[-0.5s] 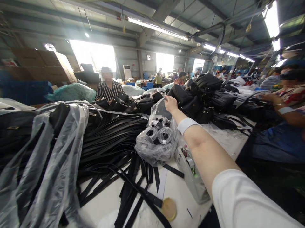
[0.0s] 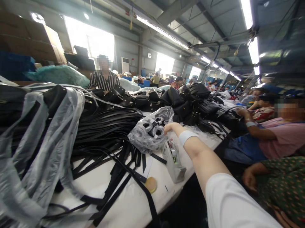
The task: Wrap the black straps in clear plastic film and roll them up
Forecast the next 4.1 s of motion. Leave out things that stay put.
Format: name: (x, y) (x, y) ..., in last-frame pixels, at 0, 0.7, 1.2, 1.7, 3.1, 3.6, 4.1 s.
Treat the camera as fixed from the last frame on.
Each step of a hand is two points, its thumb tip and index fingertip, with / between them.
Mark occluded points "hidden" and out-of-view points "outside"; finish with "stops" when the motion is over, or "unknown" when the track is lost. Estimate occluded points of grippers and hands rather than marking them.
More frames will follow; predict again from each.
clear plastic bag of rolled straps: (149, 132) (147, 140) (150, 142) stops

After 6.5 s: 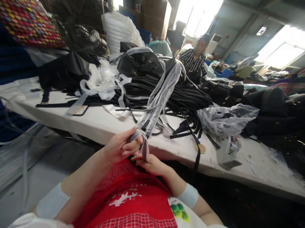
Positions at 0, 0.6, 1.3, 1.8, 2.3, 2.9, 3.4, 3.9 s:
black strap in clear film sleeve: (140, 142) (144, 156) (147, 153) (145, 142) (139, 135) (141, 140) (151, 148) (149, 155)
left hand: (138, 128)/(144, 142) (145, 139)/(147, 164) (148, 137)/(148, 165) (149, 149)/(145, 147) (134, 122)/(141, 136) (145, 150)/(145, 150) unknown
right hand: (135, 166)/(131, 163) (145, 161)/(141, 151) unknown

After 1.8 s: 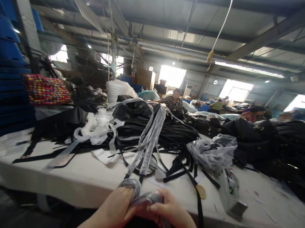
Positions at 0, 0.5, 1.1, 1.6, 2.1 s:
black strap in clear film sleeve: (134, 191) (128, 182) (130, 189) (140, 198) (139, 210)
left hand: (138, 200)/(135, 198) (123, 167)/(129, 183) (134, 203)/(134, 204) unknown
right hand: (148, 205)/(147, 207) (144, 204)/(140, 203) (141, 205)/(135, 217) (146, 198)/(147, 181) (140, 219)/(137, 213)

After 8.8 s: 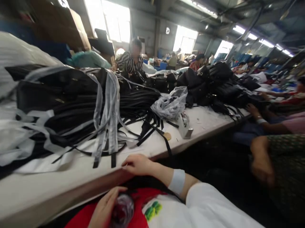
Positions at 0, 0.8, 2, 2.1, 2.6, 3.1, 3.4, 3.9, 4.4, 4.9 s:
black strap in clear film sleeve: hidden (126, 204) (113, 215) (113, 214) (112, 212) (111, 213) stops
small paper strip: hidden (135, 149) (124, 154) (122, 155) (122, 156) (121, 154) (121, 155) (121, 150) (114, 160) (122, 160)
right hand: (124, 170)/(122, 168) (164, 128)/(167, 127) (132, 152)/(132, 152) (131, 154)/(132, 153) (131, 154)/(131, 154) (131, 153)/(131, 154) (131, 153)/(131, 153) (131, 147)/(132, 148) (124, 160)/(121, 160) (133, 158)/(132, 157)

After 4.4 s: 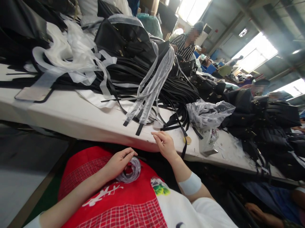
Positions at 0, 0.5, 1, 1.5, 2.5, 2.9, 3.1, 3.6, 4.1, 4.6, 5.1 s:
small paper strip: (155, 133) (150, 134) (150, 134) (149, 134) (150, 133) (150, 133) (150, 133) (149, 133) (150, 133) (152, 130) (161, 122)
right hand: (155, 136)/(151, 134) (154, 138)/(153, 136) (153, 138)/(153, 137) (153, 139)/(153, 138) (154, 139)/(153, 139) (154, 139)/(153, 138) (154, 139)/(153, 138) (153, 138)/(153, 139) (153, 138)/(154, 139) (156, 136)/(156, 135) (168, 127)/(165, 124)

